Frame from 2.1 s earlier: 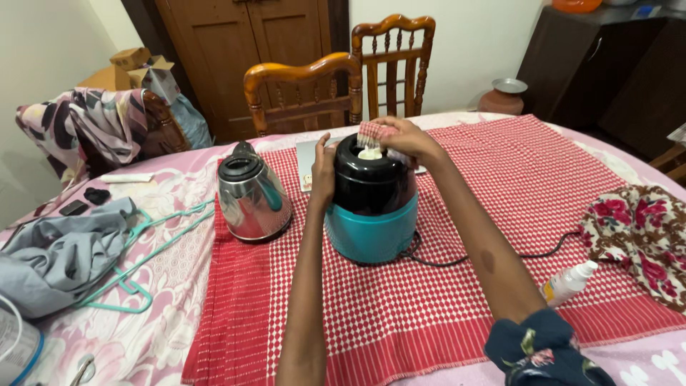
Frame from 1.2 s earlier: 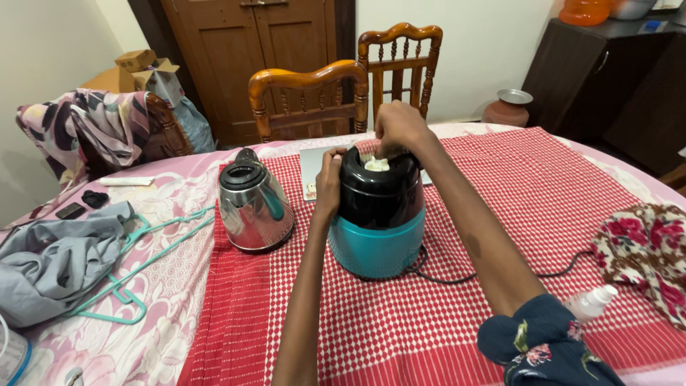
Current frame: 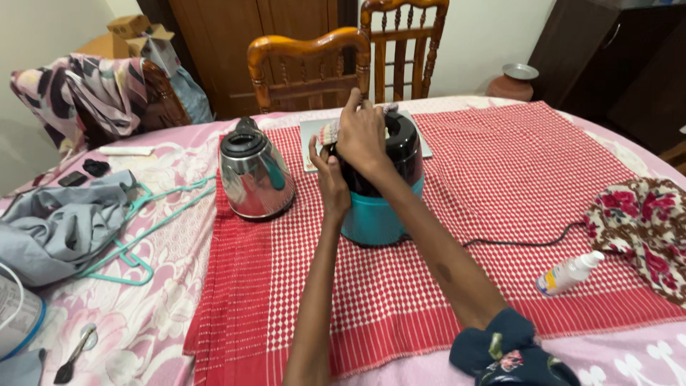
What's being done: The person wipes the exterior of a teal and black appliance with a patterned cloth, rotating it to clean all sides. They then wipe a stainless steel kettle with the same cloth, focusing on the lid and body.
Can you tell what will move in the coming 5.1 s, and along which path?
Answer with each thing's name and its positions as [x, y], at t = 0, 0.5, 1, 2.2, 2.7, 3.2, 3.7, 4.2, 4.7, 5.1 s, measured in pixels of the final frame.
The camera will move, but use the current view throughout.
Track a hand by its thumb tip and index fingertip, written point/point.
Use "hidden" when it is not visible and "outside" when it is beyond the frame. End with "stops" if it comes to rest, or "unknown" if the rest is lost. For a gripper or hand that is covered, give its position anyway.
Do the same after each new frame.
striped checked cleaning cloth: [330, 133] [350, 136] [377, 146] [380, 126] [408, 106] [372, 106] [364, 99] [353, 120] [366, 122] [372, 123]
left hand: [331, 157]/[313, 136] [334, 157]/[315, 135] [333, 159]/[314, 135] [336, 155]/[320, 135] [337, 156]/[324, 136] [336, 156]/[325, 137] [337, 157]/[326, 138] [338, 157]/[331, 139] [334, 158]/[329, 140] [338, 155]/[333, 135]
right hand: [345, 124]/[358, 86] [388, 131]/[393, 125] [390, 103]/[384, 108] [404, 98]/[376, 99] [403, 76]/[401, 59] [371, 130]/[367, 89] [385, 96]/[375, 93] [377, 123]/[364, 109] [384, 116]/[368, 111] [394, 128]/[392, 124]

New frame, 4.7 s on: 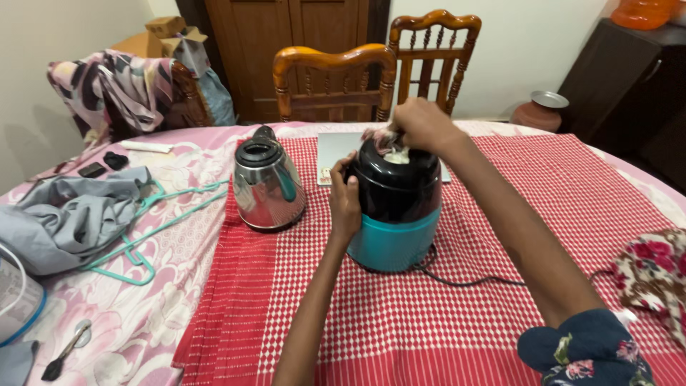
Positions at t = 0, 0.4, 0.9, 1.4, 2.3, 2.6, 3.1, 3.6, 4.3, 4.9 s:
striped checked cleaning cloth: [387, 140] [394, 142] [399, 128] [538, 186] [466, 263] [467, 259] [470, 267] [569, 290] [532, 240] [523, 234]
small white spray bottle: [625, 318] [625, 318] [625, 318] [625, 318] [625, 318] [625, 318] [625, 318] [658, 290] [597, 214] [582, 217]
left hand: [351, 175]/[348, 156] [355, 173]/[352, 151] [356, 164]/[349, 145] [527, 182]/[514, 139] [472, 236]/[473, 236] [461, 249]/[464, 235] [475, 265]/[482, 249] [575, 311]/[576, 270] [539, 256]/[535, 221] [524, 245]/[525, 210]
right hand: [406, 135]/[390, 129] [415, 149]/[414, 144] [409, 130]/[397, 127] [548, 168]/[542, 161] [546, 222]/[544, 215] [473, 205]/[476, 155] [633, 332]/[587, 286] [653, 285]/[624, 267] [604, 202]/[595, 196] [583, 201]/[588, 174]

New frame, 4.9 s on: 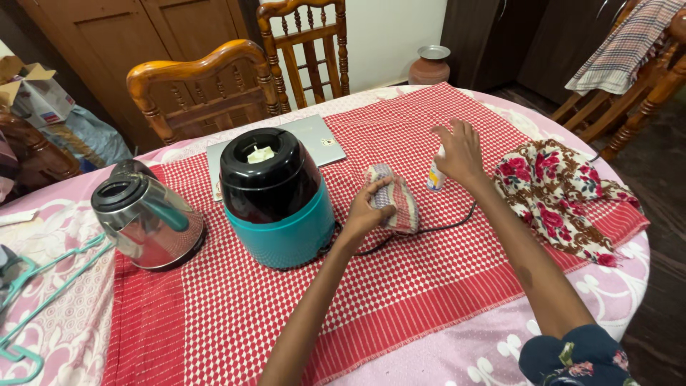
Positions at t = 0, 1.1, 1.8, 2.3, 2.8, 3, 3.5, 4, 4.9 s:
teal and black mixer base: [275, 202] [275, 202] [277, 204] [281, 201] [277, 208] [276, 197] [332, 191] [332, 193] [320, 198]
striped checked cleaning cloth: [394, 200] [343, 181] [331, 195] [331, 196] [328, 187] [326, 159] [383, 158] [386, 161] [324, 144]
left hand: [396, 210]/[392, 178] [250, 232]/[198, 181] [214, 207]/[234, 158] [227, 168]/[246, 159] [229, 182]/[244, 170] [226, 188]/[240, 172] [273, 207]/[275, 192] [282, 217]/[274, 201] [167, 255]/[124, 235]
right hand: [440, 155]/[436, 130] [343, 184]/[338, 192] [280, 244]/[320, 193] [275, 246]/[322, 196] [275, 250]/[324, 186] [299, 236]/[328, 161] [379, 208]/[371, 160] [383, 202]/[377, 164] [328, 117]/[313, 117]

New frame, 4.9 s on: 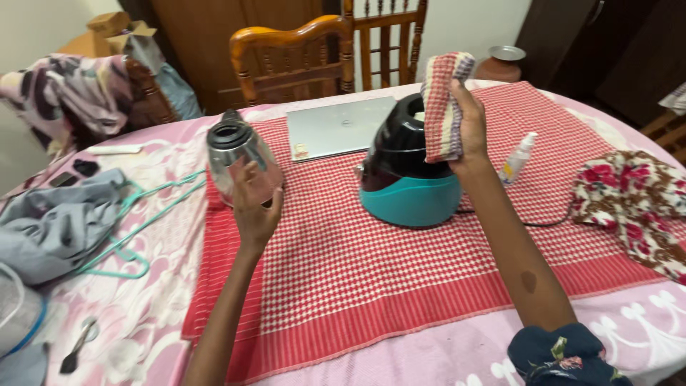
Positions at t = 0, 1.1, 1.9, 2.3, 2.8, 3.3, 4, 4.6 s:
striped checked cleaning cloth: [444, 107] [254, 129] [311, 184] [274, 101] [227, 147] [255, 130] [273, 159] [225, 153]
stainless steel kettle: [242, 161] [238, 161] [254, 184] stops
left hand: [276, 190]/[251, 165] [259, 176]/[198, 174] [259, 198]/[213, 181] [246, 189]/[197, 180] [194, 181]/[193, 168] [204, 183]/[212, 171] [203, 180]/[208, 166] [203, 181]/[210, 165]
right hand: [455, 82]/[438, 82] [253, 126]/[245, 136] [300, 165]/[298, 171] [273, 126]/[280, 136] [240, 149]/[229, 131] [205, 146]/[225, 150] [273, 174]/[275, 145] [229, 159]/[229, 138]

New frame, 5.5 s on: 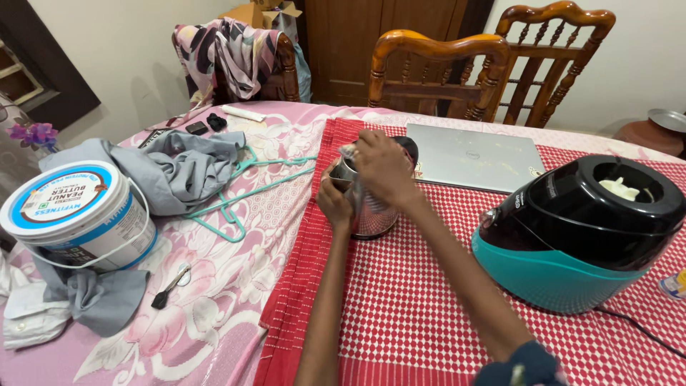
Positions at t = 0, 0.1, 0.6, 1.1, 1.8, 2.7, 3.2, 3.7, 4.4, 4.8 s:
striped checked cleaning cloth: [355, 175] [375, 177] [357, 149] [374, 153] [363, 180] [367, 155] [395, 181] [392, 179] [393, 171] [385, 180]
right hand: [356, 152]/[359, 151] [366, 152]/[365, 152] [360, 148]/[364, 144] [385, 157]/[387, 155] [356, 162]/[354, 157] [351, 139]/[357, 145] [406, 167]/[411, 141] [399, 167]/[409, 143] [404, 155]/[404, 140] [394, 175]/[393, 160]

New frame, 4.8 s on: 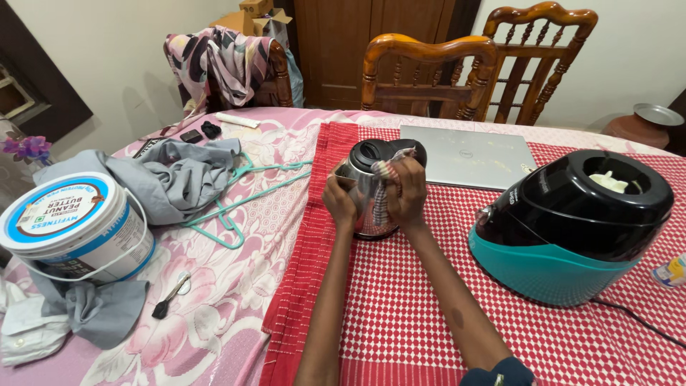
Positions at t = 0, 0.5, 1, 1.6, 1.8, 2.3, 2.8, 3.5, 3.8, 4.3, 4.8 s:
striped checked cleaning cloth: [384, 182] [361, 195] [369, 167] [393, 149] [396, 153] [378, 161] [352, 143] [389, 178] [387, 143] [396, 138] [413, 145]
left hand: [329, 176]/[344, 169] [339, 176]/[349, 174] [328, 177]/[346, 175] [350, 175]/[338, 170] [333, 173]/[344, 168] [332, 173]/[343, 159] [347, 173]/[341, 161] [341, 174]/[346, 162] [349, 170]/[341, 167] [342, 173]/[343, 159] [334, 174]/[343, 159]
right hand: [392, 177]/[392, 162] [331, 175]/[342, 179] [361, 160]/[376, 145] [330, 168]/[347, 175] [343, 180]/[349, 172] [362, 194]/[352, 175] [355, 129]/[361, 138] [374, 200]/[382, 173] [350, 162]/[349, 154] [395, 124]/[401, 140] [423, 125]/[414, 136]

